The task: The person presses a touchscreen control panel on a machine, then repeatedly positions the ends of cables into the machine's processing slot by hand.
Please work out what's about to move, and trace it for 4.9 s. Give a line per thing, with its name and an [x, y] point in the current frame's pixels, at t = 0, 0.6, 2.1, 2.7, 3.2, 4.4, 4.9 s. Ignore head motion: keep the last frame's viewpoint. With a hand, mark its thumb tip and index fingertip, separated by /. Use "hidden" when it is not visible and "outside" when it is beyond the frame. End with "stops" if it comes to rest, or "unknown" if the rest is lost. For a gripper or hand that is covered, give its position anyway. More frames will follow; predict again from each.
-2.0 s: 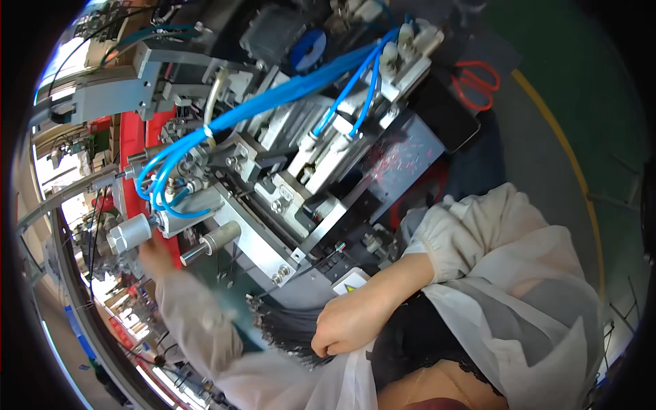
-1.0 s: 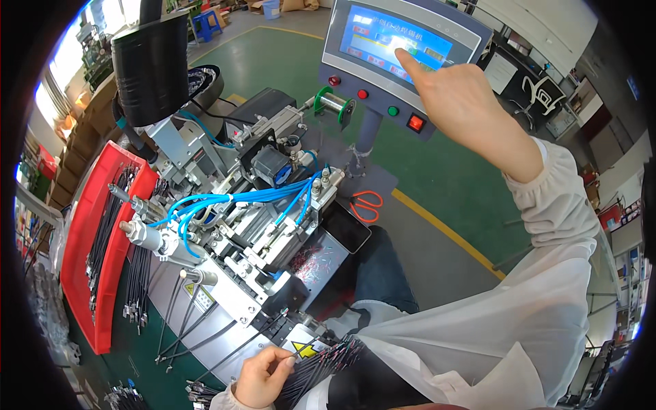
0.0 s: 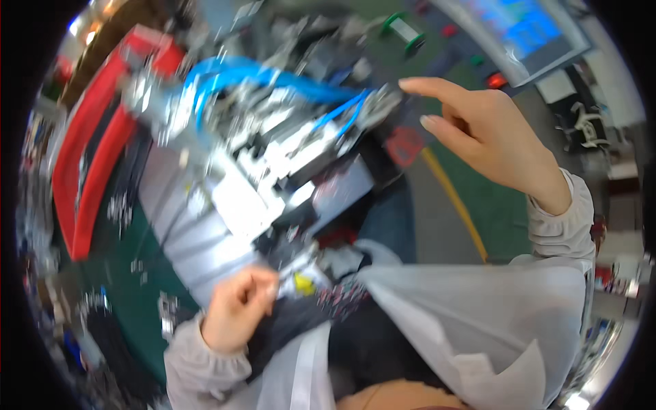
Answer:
black braided cable: [281, 273] [280, 255] [279, 271] [278, 273] [277, 270] [257, 274] [271, 267]
black smartphone: [377, 161] [377, 161] [375, 155] [368, 146] [375, 155] [378, 161] [378, 161]
left hand: [274, 289]/[277, 287] [274, 266]/[272, 261] [267, 282]/[273, 264] [275, 283]/[279, 265] [273, 279]/[278, 262] [255, 282]/[260, 265] [269, 271]/[267, 268]
right hand: [439, 125]/[418, 89] [313, 239]/[309, 240] [373, 161]/[390, 135] [362, 158]/[378, 121] [383, 152]/[396, 127] [410, 162]/[406, 166] [314, 259]/[302, 244]

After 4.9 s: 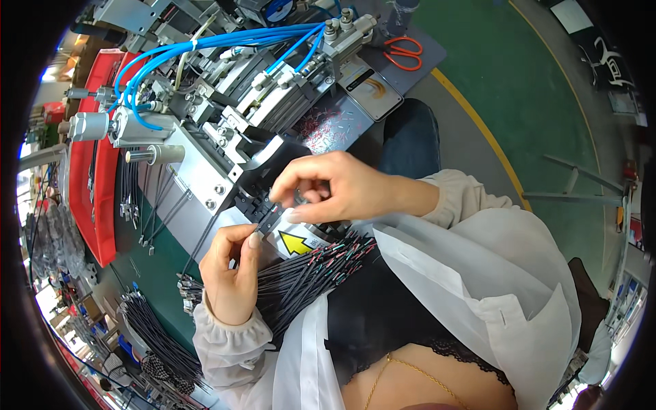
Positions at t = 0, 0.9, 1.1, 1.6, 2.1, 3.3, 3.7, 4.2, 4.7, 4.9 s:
black braided cable: [256, 232] [265, 215] [265, 214] [264, 214] [264, 222] [265, 205] stops
left hand: [255, 236]/[254, 234] [268, 221]/[264, 220] [268, 220]/[264, 218] [272, 222]/[265, 220] [271, 223]/[273, 227] [272, 210]/[265, 212] [272, 207]/[265, 211] [272, 204]/[265, 207] [271, 207]/[266, 207] [268, 211]/[261, 208]
right hand: [295, 216]/[280, 202] [287, 212]/[280, 200] [291, 200]/[285, 193] [290, 197]/[285, 194] [294, 202]/[284, 202] [288, 191]/[291, 188] [290, 187]/[290, 182] [287, 178]/[281, 172] [285, 179]/[288, 183] [284, 181]/[288, 185]

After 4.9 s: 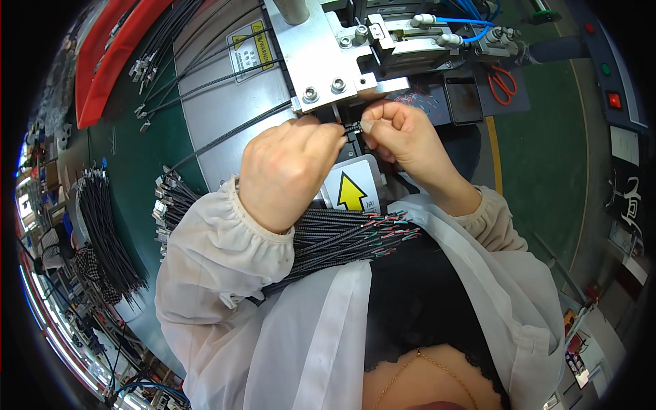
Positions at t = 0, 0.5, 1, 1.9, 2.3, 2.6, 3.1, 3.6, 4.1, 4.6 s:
black braided cable: [346, 131] [289, 118] [237, 147] stops
black braided cable: hidden hidden [337, 218] [331, 160] [348, 152] [337, 158] [351, 132] [348, 130] [324, 139] [274, 127]
left hand: [334, 145]/[334, 137] [283, 146]/[295, 123] [331, 222]/[323, 219] [338, 162]/[327, 159] [338, 162]/[330, 159] [345, 158]/[334, 158] [341, 148]/[341, 145] [338, 143]/[336, 141] [292, 166]/[307, 146] [351, 232]/[348, 216]
right hand: [364, 124]/[363, 130] [385, 116]/[384, 122] [384, 134]/[379, 136] [366, 141]/[355, 137] [369, 139]/[357, 140] [367, 137]/[362, 136] [373, 134]/[375, 131] [366, 122]/[364, 126] [364, 124]/[363, 128] [375, 116]/[377, 127]

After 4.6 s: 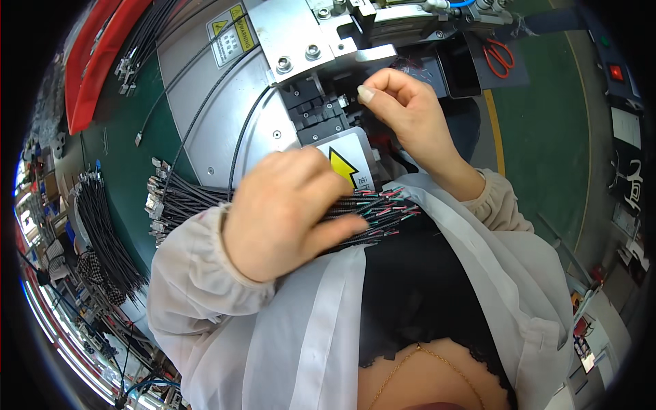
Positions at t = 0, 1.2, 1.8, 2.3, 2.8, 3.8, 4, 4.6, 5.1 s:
black braided cable: hidden [339, 127] [338, 128] [342, 147] [335, 116] [337, 108] [339, 107] [310, 117] [240, 140]
left hand: [344, 213]/[338, 195] [332, 134]/[326, 134] [327, 127]/[330, 141] [339, 149]/[334, 152] [327, 125]/[320, 123] [329, 118]/[318, 119] [330, 118]/[317, 119] [272, 147]/[290, 122] [299, 263]/[294, 238]
right hand: [361, 89]/[365, 101] [355, 117]/[345, 111] [355, 119]/[342, 111] [360, 133]/[348, 137] [362, 112]/[359, 112] [354, 101]/[356, 100] [355, 100]/[357, 100] [355, 100]/[357, 101] [365, 193]/[361, 176]

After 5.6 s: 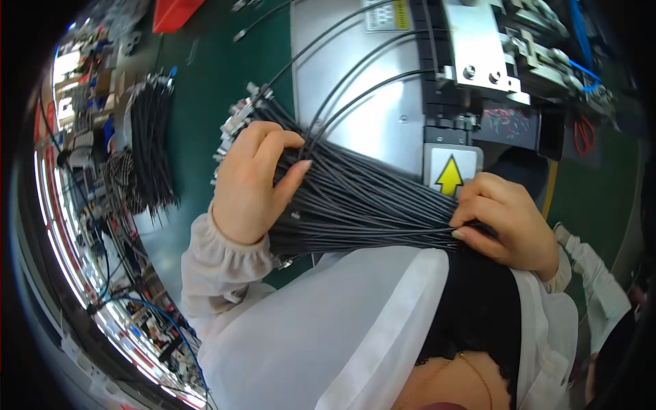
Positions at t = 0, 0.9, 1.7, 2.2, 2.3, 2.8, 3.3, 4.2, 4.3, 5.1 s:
black braided cable: [318, 40] [318, 40] [316, 15] [316, 1] outside [319, 20] stops
black braided cable: [352, 71] [328, 59] [339, 29] [345, 15] [330, 24] [328, 32] stops
black braided cable: [361, 96] [335, 62] [341, 47] [344, 40] [340, 51] [334, 64] stops
bundle of black cables: [343, 203] [302, 217] [296, 198] [317, 202] [313, 208] [328, 209] [364, 203] [348, 198] [348, 194] [414, 200]
left hand: [299, 169]/[300, 149] [312, 114]/[312, 120] [244, 84]/[237, 87] [265, 45]/[250, 39] [262, 58]/[254, 35] [295, 191]/[332, 152] [303, 175]/[310, 151] [256, 153]/[269, 129] [253, 139]/[268, 115] [246, 142]/[266, 105]
right hand: [465, 233]/[469, 223] [372, 225]/[343, 165] [350, 233]/[320, 194] [383, 235]/[353, 197] [387, 235]/[354, 201] [424, 230]/[399, 192] [479, 247]/[480, 221] [498, 177]/[494, 166] [502, 177]/[497, 159] [542, 146]/[506, 114]

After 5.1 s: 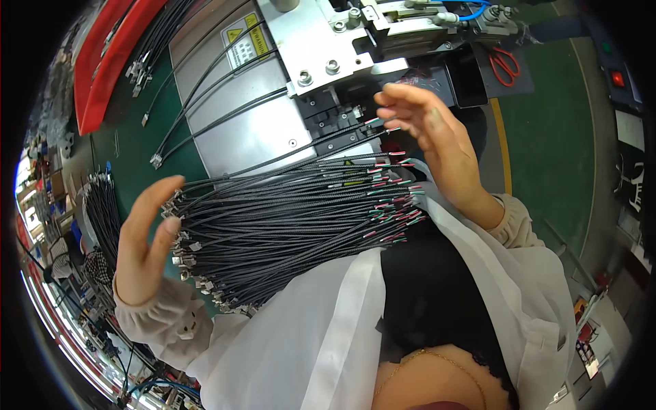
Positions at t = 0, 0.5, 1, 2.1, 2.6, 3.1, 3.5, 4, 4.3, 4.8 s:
black braided cable: hidden [318, 178] [339, 165] [357, 126] [349, 129] [361, 130] [352, 118] [351, 115] [351, 113] [332, 122]
left hand: [173, 222]/[176, 183] [293, 188]/[290, 178] [322, 178]/[319, 158] [346, 137]/[343, 145] [351, 139]/[340, 134] [358, 146]/[352, 139] [346, 130]/[342, 128] [342, 129]/[341, 123] [343, 126]/[341, 120] [299, 142]/[316, 127]
right hand: [435, 105]/[389, 90] [410, 152]/[389, 147] [398, 156]/[388, 156] [382, 111]/[372, 106] [383, 112]/[369, 111] [369, 116]/[368, 118] [374, 118]/[377, 116] [368, 111]/[368, 111] [369, 107]/[368, 109] [369, 110]/[366, 116]

